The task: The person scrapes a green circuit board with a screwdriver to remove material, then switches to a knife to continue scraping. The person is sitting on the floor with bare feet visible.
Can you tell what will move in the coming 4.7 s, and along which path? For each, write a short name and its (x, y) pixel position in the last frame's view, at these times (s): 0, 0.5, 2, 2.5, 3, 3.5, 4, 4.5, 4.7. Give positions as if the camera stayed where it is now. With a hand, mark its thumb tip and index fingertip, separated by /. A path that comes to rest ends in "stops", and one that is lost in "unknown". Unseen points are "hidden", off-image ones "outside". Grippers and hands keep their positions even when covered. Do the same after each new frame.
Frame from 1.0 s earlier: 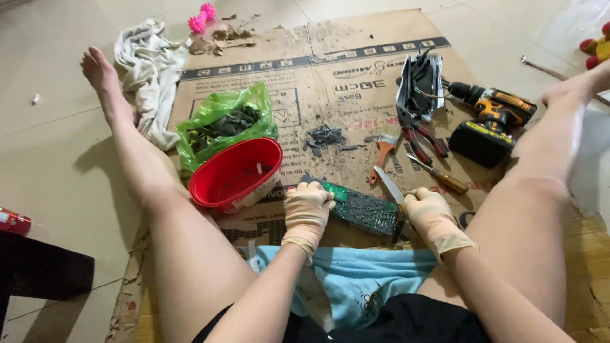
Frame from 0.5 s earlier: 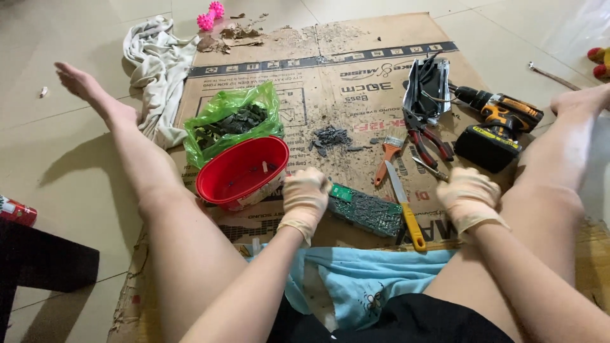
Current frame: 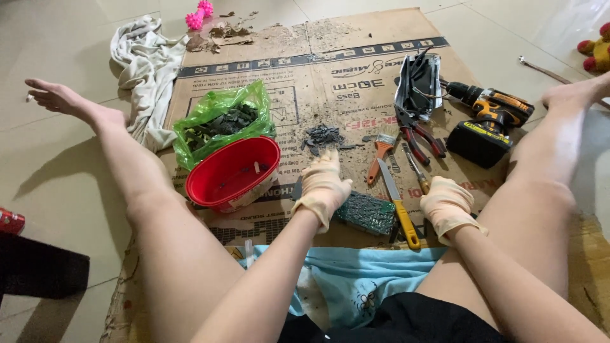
screwdriver with amber handle: (421, 177) (424, 204) (364, 225) (367, 218) (365, 218) (341, 202) (355, 192) (370, 207) (365, 204)
green circuit board with gray coating: (355, 209) (355, 209) (344, 215) (345, 216) (342, 216) (347, 218) stops
left hand: (350, 181)/(334, 151) (308, 205)/(286, 188) (311, 202)/(293, 185) (314, 204)/(297, 186) stops
right hand: (426, 197)/(435, 193) (429, 218)/(435, 215) (364, 228)/(369, 224) (366, 223)/(373, 224) (364, 220)/(370, 222) (347, 199)/(357, 203) (348, 189)/(361, 197) (371, 210)/(376, 216) (367, 207)/(370, 210)

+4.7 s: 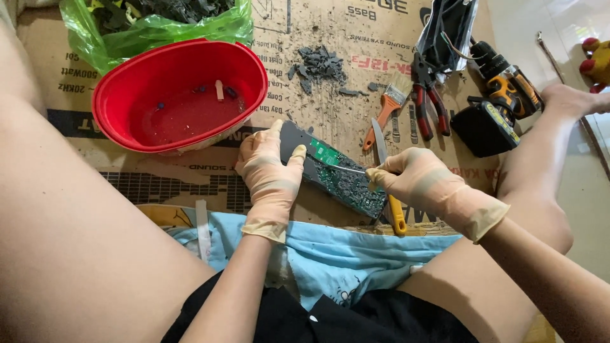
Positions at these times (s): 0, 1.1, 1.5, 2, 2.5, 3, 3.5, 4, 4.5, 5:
screwdriver with amber handle: (370, 172) (370, 173) (359, 174) (365, 177) (364, 163) (370, 186) (360, 170) (373, 170) (377, 181) (369, 175)
left hand: (303, 148)/(282, 121) (303, 148)/(281, 119) (302, 149)/(282, 120) (303, 150)/(283, 122) (299, 150)/(281, 123) (298, 150)/(280, 123) (299, 149)/(281, 122) (300, 151)/(280, 127) (293, 145)/(280, 121) (286, 150)/(280, 124)
right hand: (377, 179)/(374, 181) (368, 166)/(386, 186) (364, 180)/(368, 182) (360, 172)/(380, 196) (362, 166)/(365, 176) (378, 189)/(377, 200) (371, 176)/(371, 184) (370, 161)/(385, 188) (368, 179)/(381, 196) (375, 186)/(374, 177)

